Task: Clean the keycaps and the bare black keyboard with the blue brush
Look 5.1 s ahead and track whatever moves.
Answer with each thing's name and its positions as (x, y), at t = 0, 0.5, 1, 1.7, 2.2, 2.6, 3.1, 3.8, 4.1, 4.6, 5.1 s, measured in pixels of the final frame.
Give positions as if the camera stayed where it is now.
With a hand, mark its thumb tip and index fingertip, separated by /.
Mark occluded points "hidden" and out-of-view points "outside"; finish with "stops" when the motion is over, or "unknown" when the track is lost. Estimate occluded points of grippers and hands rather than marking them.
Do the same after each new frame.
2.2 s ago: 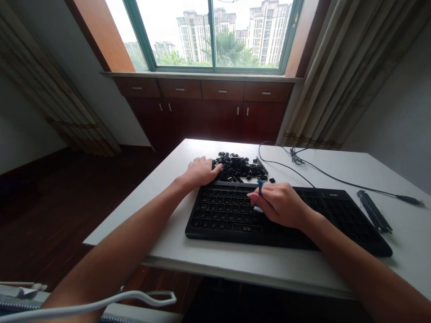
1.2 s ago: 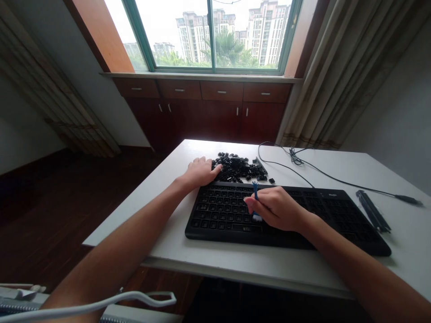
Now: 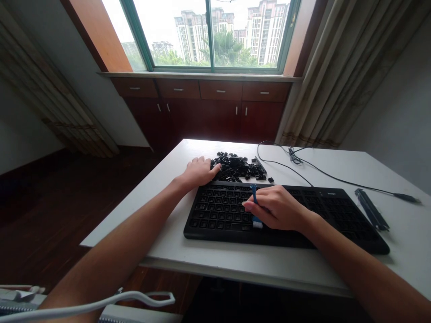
small blue brush with white bristles: (256, 205) (256, 202) (259, 206) (257, 199) (260, 195) (259, 198) (260, 196) (261, 198) (261, 198) (258, 197) (262, 198)
right hand: (246, 207)/(263, 217) (247, 204)/(255, 214) (253, 202)/(253, 219) (250, 201)/(239, 196) (253, 198)/(242, 200) (252, 201)/(239, 193) (253, 201)/(241, 197) (253, 198)/(240, 191) (253, 199)/(243, 203) (251, 199)/(244, 204) (254, 198)/(244, 203)

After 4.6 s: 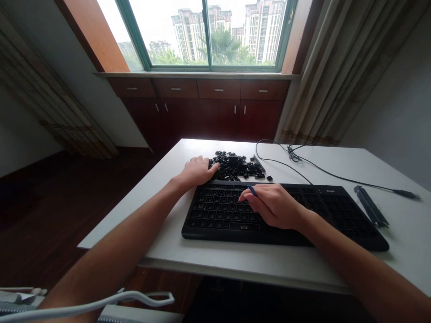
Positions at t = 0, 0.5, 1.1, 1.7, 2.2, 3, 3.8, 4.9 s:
small blue brush with white bristles: (256, 196) (260, 197) (256, 198) (256, 201) (262, 202) (257, 199) (259, 206) (256, 199)
right hand: (249, 198)/(242, 203) (252, 196)/(242, 202) (248, 199)/(243, 200) (248, 203)/(245, 207) (254, 201)/(250, 215) (249, 200)/(246, 205) (252, 199)/(249, 213) (247, 200)/(243, 204)

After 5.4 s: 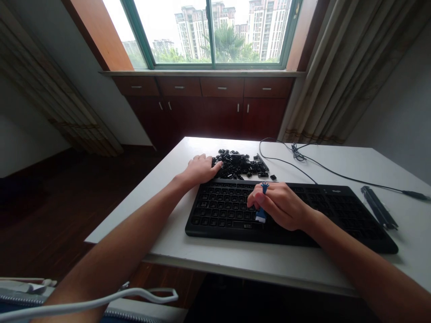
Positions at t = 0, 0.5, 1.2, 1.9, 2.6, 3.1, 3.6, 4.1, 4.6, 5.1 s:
right hand: (256, 197)/(250, 210) (251, 199)/(247, 205) (252, 199)/(249, 209) (256, 195)/(248, 207) (252, 197)/(248, 202) (252, 197)/(247, 202) (257, 194)/(247, 206) (252, 197)/(246, 203) stops

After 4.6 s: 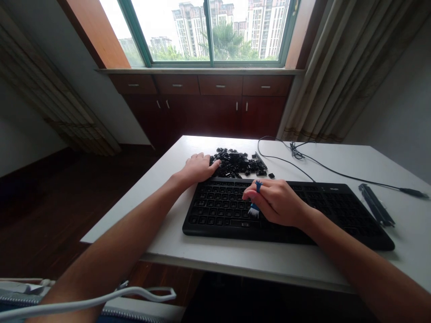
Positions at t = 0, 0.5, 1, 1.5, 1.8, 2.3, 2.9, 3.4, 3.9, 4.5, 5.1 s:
right hand: (249, 194)/(244, 198) (252, 192)/(245, 200) (252, 190)/(244, 197) (250, 191)/(244, 194) (253, 190)/(244, 199) (253, 190)/(244, 200) (255, 187)/(244, 197) (251, 190)/(245, 194) (254, 193)/(245, 199) (248, 193)/(252, 203) (248, 191)/(250, 199)

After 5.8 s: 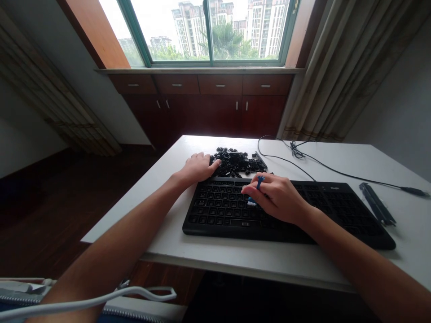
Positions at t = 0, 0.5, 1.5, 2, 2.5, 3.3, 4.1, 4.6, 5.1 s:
right hand: (247, 190)/(246, 195) (247, 187)/(245, 190) (248, 185)/(249, 192) (248, 184)/(250, 191) (252, 182)/(249, 195) (252, 181)/(249, 193) (252, 179)/(250, 190) (251, 178)/(251, 185) (253, 178)/(250, 191)

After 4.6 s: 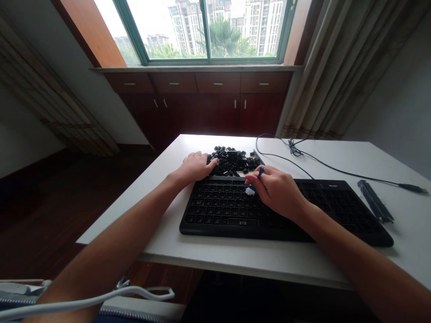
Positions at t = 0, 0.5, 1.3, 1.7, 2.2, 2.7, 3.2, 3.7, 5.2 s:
right hand: (249, 177)/(249, 184) (250, 177)/(249, 189) (249, 177)/(251, 188) (249, 176)/(251, 185) (253, 172)/(250, 183) (251, 172)/(250, 173) (251, 173)/(254, 180) (254, 168)/(250, 176) (252, 171)/(251, 170)

